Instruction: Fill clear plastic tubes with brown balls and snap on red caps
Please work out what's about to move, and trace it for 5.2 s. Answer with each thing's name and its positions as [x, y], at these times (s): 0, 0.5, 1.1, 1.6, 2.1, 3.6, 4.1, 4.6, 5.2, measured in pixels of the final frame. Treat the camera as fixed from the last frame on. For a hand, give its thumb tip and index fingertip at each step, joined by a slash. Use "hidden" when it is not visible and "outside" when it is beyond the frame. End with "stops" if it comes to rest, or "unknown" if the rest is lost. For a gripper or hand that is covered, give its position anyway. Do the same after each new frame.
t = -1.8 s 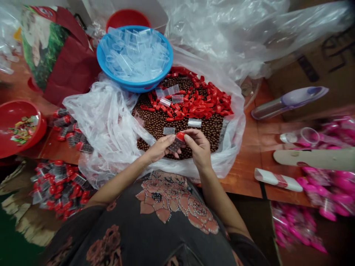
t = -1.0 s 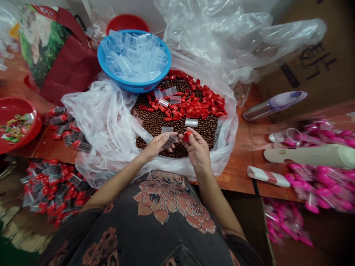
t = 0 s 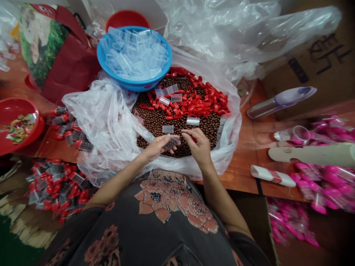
red plastic cap: [189, 136] [190, 136] [181, 141] [179, 140] [175, 140] hidden hidden hidden hidden
clear plastic tube: [168, 129] [168, 129] [168, 129] [168, 129] [168, 129] [168, 129] [169, 129] [183, 128] [186, 128]
left hand: [171, 135]/[179, 139] [170, 136]/[181, 140] [176, 140]/[183, 146] [175, 137]/[183, 140] [173, 133]/[182, 139] [38, 101]/[51, 107] [169, 131]/[173, 128] [184, 130]/[185, 126] [188, 131]/[186, 127]
right hand: [184, 134]/[180, 131] [186, 137]/[185, 126] [179, 144]/[180, 135] [176, 146]/[179, 133] [168, 155]/[173, 132] [171, 142]/[169, 134] [195, 128]/[191, 121] [206, 125]/[201, 118] [211, 119]/[205, 113]

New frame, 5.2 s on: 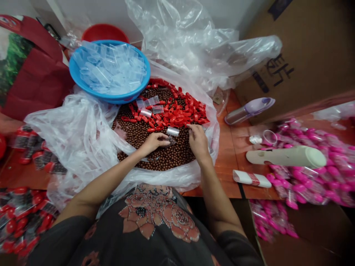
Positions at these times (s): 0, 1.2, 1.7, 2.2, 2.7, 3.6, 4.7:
clear plastic tube: [168, 140] [157, 152] [153, 158] [150, 165] [151, 164] [135, 162] hidden
red plastic cap: hidden [169, 144] [158, 152] [153, 155] [153, 156] [137, 153] hidden
left hand: [170, 144]/[169, 140] [155, 158]/[158, 147] [155, 161]/[156, 151] [149, 148]/[159, 150] [149, 150]/[157, 142] [129, 145]/[138, 140] unknown
right hand: [191, 131]/[185, 125] [169, 149]/[170, 136] [155, 164]/[155, 147] [149, 172]/[154, 150] [149, 170]/[153, 147] [141, 170]/[144, 146] [151, 163]/[147, 155]

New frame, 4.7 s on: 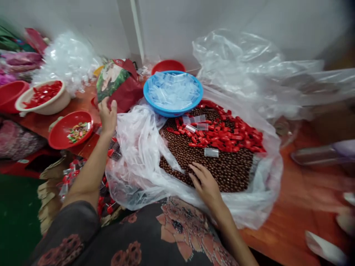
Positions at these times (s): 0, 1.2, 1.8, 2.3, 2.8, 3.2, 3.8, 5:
clear plastic tube: [211, 152] [186, 148] [205, 151] [211, 154] [211, 157] [209, 162] [210, 166] [200, 171]
red plastic cap: hidden [195, 144] [234, 170] [230, 166] [221, 155] [215, 158] [213, 162] [202, 162]
right hand: [191, 174]/[188, 165] [203, 149]/[197, 144] [235, 172]/[240, 172] [230, 172]/[230, 159] [223, 161]/[223, 149] [219, 165]/[215, 153] [215, 173]/[216, 156] [206, 176]/[207, 166]

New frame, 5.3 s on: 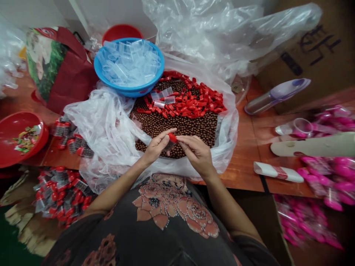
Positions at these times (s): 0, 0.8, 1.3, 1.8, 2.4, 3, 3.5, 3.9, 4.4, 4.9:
clear plastic tube: [169, 145] [168, 147] [168, 150] [161, 149] [155, 144] [142, 141] hidden hidden hidden hidden
red plastic cap: [172, 137] [173, 141] [171, 142] [162, 141] [156, 136] [145, 135] hidden hidden hidden hidden
clear plastic tube: [159, 104] [159, 104] [159, 104] [159, 104] [159, 104] [159, 104] [159, 104] [161, 103] [140, 99] [153, 122]
left hand: [169, 137]/[175, 129] [171, 137]/[173, 127] [165, 133]/[174, 131] [154, 130]/[168, 132] [157, 142]/[156, 127] [144, 140]/[141, 128] [72, 100]/[62, 91] [162, 104]/[157, 103] [145, 103]/[143, 102] [154, 121]/[151, 120]
right hand: [181, 145]/[174, 139] [178, 142]/[175, 131] [164, 157]/[168, 138] [157, 158]/[159, 138] [153, 152]/[153, 132] [148, 153]/[148, 129] [164, 133]/[158, 127] [164, 116]/[161, 117] [140, 113]/[138, 113] [190, 133]/[191, 130]

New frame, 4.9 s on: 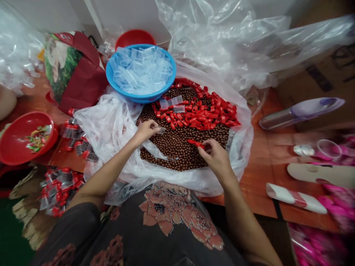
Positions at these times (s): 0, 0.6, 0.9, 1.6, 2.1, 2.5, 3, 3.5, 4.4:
clear plastic tube: [160, 130] [186, 138] [190, 139] [187, 141] [189, 146] [189, 148] [189, 149] [190, 153] [186, 157]
red plastic cap: [199, 145] [201, 151] [210, 150] [209, 144] [197, 141] [195, 144] [196, 147] [194, 147] [190, 148]
left hand: [161, 130]/[158, 128] [187, 139]/[183, 136] [189, 141]/[189, 137] [187, 145]/[185, 139] [190, 152]/[192, 144] [190, 153]/[192, 144] [188, 155]/[191, 146] [189, 157]/[192, 148] [188, 153]/[185, 149]
right hand: [198, 147]/[199, 143] [205, 158]/[202, 151] [210, 157]/[209, 153] [212, 147]/[214, 144] [200, 145]/[200, 137] [199, 149]/[199, 138] [198, 153]/[194, 142] [188, 160]/[192, 141] [180, 167]/[187, 143]

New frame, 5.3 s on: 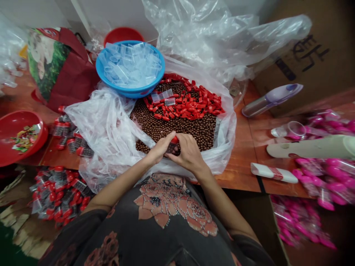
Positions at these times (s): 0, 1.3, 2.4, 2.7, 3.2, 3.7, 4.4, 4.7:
clear plastic tube: [172, 147] [143, 145] hidden hidden hidden hidden hidden hidden
red plastic cap: [175, 140] [135, 131] hidden hidden hidden hidden hidden hidden
clear plastic tube: [155, 98] hidden [157, 98] [167, 122] [168, 130] [183, 126] [184, 128] [183, 132]
clear plastic tube: hidden hidden hidden [174, 121] [209, 104] [212, 112] stops
left hand: [175, 131]/[180, 142] [127, 125]/[137, 124] [158, 103]/[156, 98] [166, 123]/[167, 118] [170, 132]/[170, 129] [184, 128]/[185, 127] [186, 129]/[184, 127] [184, 134]/[182, 131]
right hand: [167, 153]/[172, 133] [146, 152]/[145, 132] [172, 134]/[169, 125] [176, 121]/[175, 115] [209, 115]/[220, 102] [211, 130]/[217, 120] [204, 129]/[203, 121] [192, 128]/[186, 125]

